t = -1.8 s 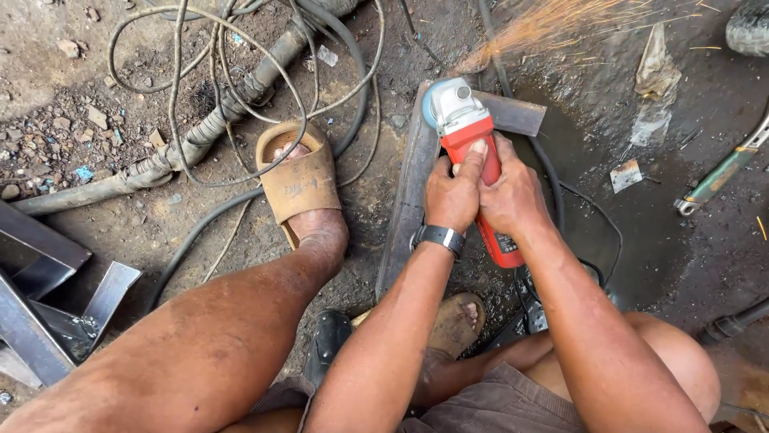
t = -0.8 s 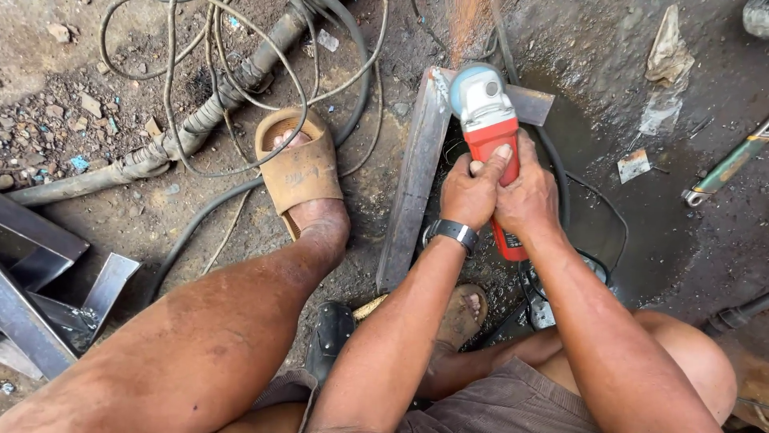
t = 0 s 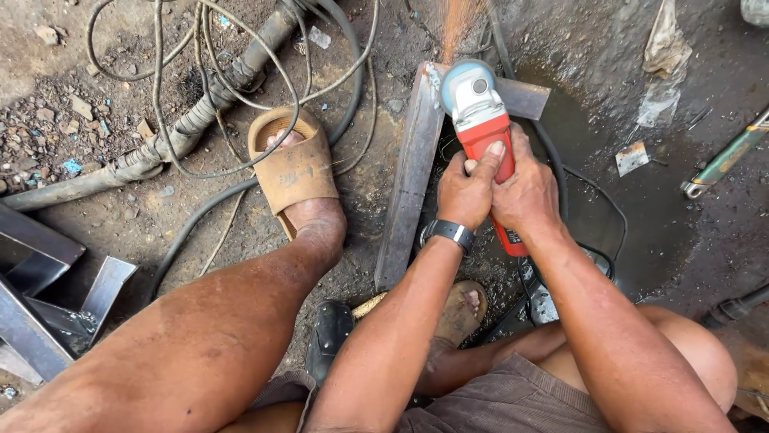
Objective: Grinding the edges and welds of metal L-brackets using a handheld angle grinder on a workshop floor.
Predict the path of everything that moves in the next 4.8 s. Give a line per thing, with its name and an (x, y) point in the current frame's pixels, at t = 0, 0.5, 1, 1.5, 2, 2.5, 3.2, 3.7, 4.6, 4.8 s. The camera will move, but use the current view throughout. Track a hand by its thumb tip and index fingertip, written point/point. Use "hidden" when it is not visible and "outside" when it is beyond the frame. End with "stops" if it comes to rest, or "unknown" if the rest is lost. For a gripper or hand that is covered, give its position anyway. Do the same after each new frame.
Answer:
red angle grinder: (487, 138) (487, 142) (487, 142) (490, 140) (485, 138) (484, 131) (488, 131) (484, 129) (483, 116) (482, 117)
left hand: (501, 151)/(486, 160) (500, 151)/(486, 161) (500, 150)/(486, 162) (503, 151)/(488, 164) (501, 147)/(485, 159) (499, 143)/(485, 155) (502, 143)/(485, 152) (500, 140)/(486, 151) (499, 130)/(484, 144) (495, 129)/(482, 142)
right hand: (484, 160)/(504, 127) (485, 163)/(505, 129) (484, 163)/(504, 127) (487, 162)/(508, 126) (483, 159)/(502, 122) (483, 157)/(505, 118) (486, 154)/(507, 118) (487, 152)/(507, 114) (486, 142)/(501, 108) (484, 141)/(500, 106)

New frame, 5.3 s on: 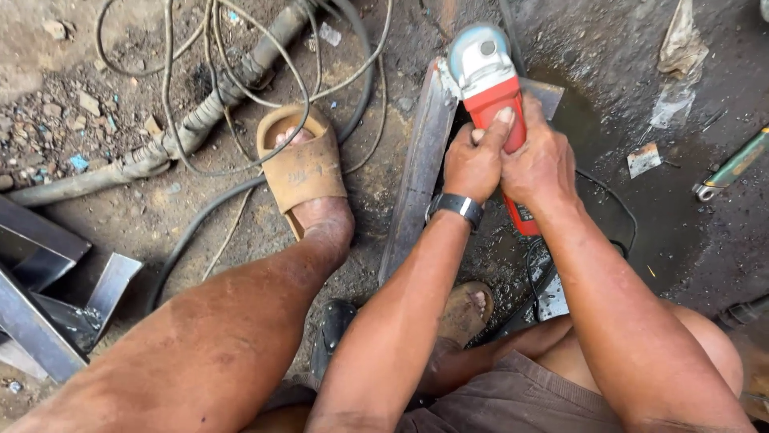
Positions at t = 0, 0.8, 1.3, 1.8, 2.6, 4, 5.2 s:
red angle grinder: (495, 105) (490, 103) (483, 109) (507, 148) (500, 139) (499, 136) (506, 137)
left hand: (511, 118)/(496, 133) (512, 109)/(493, 128) (507, 122)/(485, 136) (536, 166)/(503, 170) (522, 158)/(497, 162) (524, 152)/(502, 159) (530, 152)/(505, 159)
right hand: (498, 133)/(517, 96) (495, 129)/(512, 90) (487, 137)/(502, 112) (506, 170)/(529, 139) (503, 165)/(517, 127) (511, 159)/(522, 122) (516, 159)/(527, 120)

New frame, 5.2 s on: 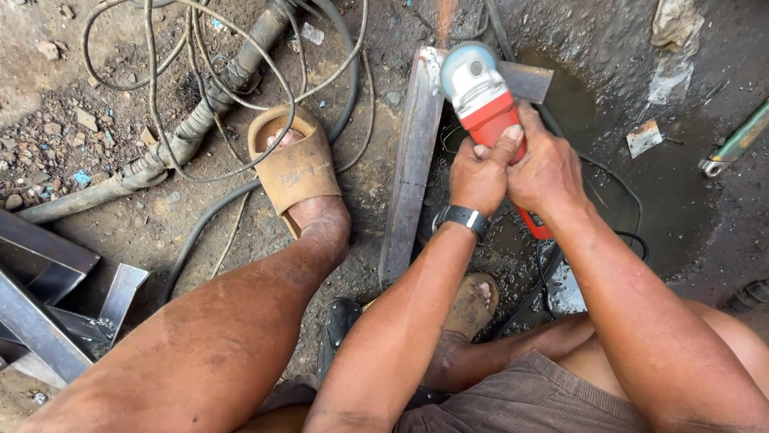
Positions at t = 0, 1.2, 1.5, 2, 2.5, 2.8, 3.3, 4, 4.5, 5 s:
red angle grinder: (493, 120) (501, 141) (494, 141) (493, 134) (487, 131) (484, 124) (492, 135) (491, 122) (492, 125) (496, 119)
left hand: (517, 133)/(496, 143) (519, 152)/(491, 167) (513, 145)/(487, 162) (508, 142)/(485, 162) (506, 138)/(482, 158) (503, 131)/(480, 153) (507, 142)/(484, 163) (511, 131)/(488, 151) (512, 132)/(488, 154) (514, 129)/(490, 147)
right hand: (503, 141)/(512, 102) (501, 162)/(506, 140) (497, 160)/(502, 134) (495, 156)/(500, 129) (490, 148)/(496, 122) (486, 146)/(492, 119) (489, 160)/(498, 130) (494, 143)/(503, 118) stops

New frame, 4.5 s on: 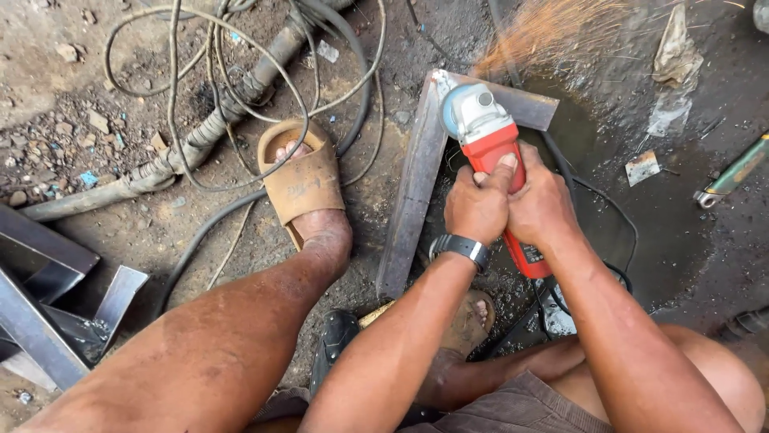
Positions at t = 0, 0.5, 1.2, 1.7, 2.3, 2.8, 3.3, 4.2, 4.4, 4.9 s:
red angle grinder: (494, 152) (498, 146) (498, 140) (493, 132) (490, 118) (494, 118) (497, 110) (491, 111) stops
left hand: (513, 161)/(488, 178) (515, 158)/(490, 171) (514, 151)/(493, 165) (510, 141)/(489, 158) (508, 130)/(486, 147) (510, 129)/(489, 146) (512, 125)/(493, 143) (507, 124)/(492, 141) stops
right hand: (497, 170)/(504, 148) (496, 169)/(506, 146) (497, 164)/(508, 139) (497, 150)/(506, 131) (496, 139)/(503, 121) (497, 134)/(503, 118) (498, 134)/(510, 110) (497, 132)/(511, 102) stops

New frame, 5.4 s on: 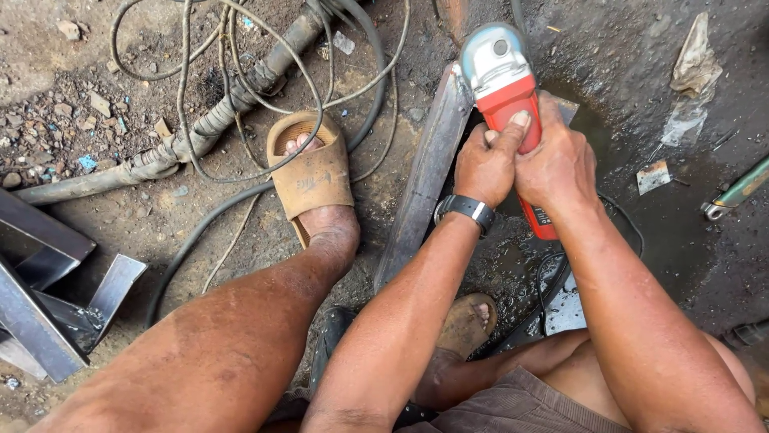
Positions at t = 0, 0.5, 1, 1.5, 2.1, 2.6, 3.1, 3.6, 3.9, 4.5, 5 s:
red angle grinder: (511, 106) (513, 107) (522, 113) (518, 114) (513, 120) (515, 127) (515, 125) (529, 138) (508, 123) (522, 119) (515, 114)
left hand: (525, 119)/(509, 136) (526, 123)/(509, 137) (537, 129)/(516, 143) (534, 128)/(513, 142) (533, 131)/(514, 144) (534, 136)/(515, 144) (532, 137)/(514, 146) (539, 154)/(511, 161) (528, 133)/(495, 145) (545, 128)/(508, 144) (539, 115)/(505, 133)
right hand: (517, 133)/(530, 100) (516, 133)/(533, 98) (524, 138)/(540, 106) (518, 141)/(534, 111) (520, 145)/(535, 113) (519, 144)/(535, 115) (519, 149)/(535, 116) (523, 159)/(535, 134) (509, 138)/(517, 120) (525, 131)/(530, 120) (519, 121)/(523, 106)

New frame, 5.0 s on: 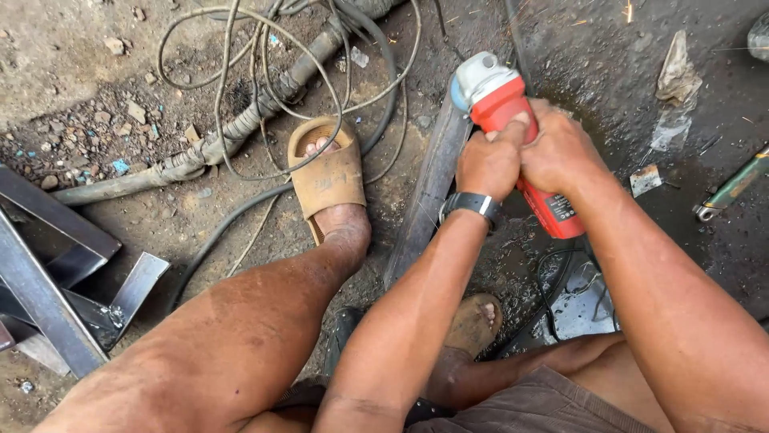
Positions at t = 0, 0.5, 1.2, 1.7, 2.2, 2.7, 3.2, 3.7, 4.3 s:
red angle grinder: (511, 124) (502, 125) (513, 168) (650, 188) outside outside outside outside (538, 227)
welded steel L-bracket: (441, 154) (441, 154) (453, 138) (445, 138) (540, 148) (558, 185) (528, 156) (528, 138) (438, 173)
left hand: (532, 124)/(503, 142) (521, 131)/(505, 147) (439, 226)/(401, 191) (425, 228)/(387, 206) (477, 232)/(436, 191) (515, 232)/(493, 190) (475, 185)/(469, 179) (481, 183)/(473, 162) (429, 221)/(399, 211)
right hand: (515, 130)/(518, 117) (509, 157)/(515, 127) (501, 183)/(529, 159) (645, 185)/(643, 178) outside (758, 294)/outside outside (764, 290)/outside (506, 257)/(547, 209)

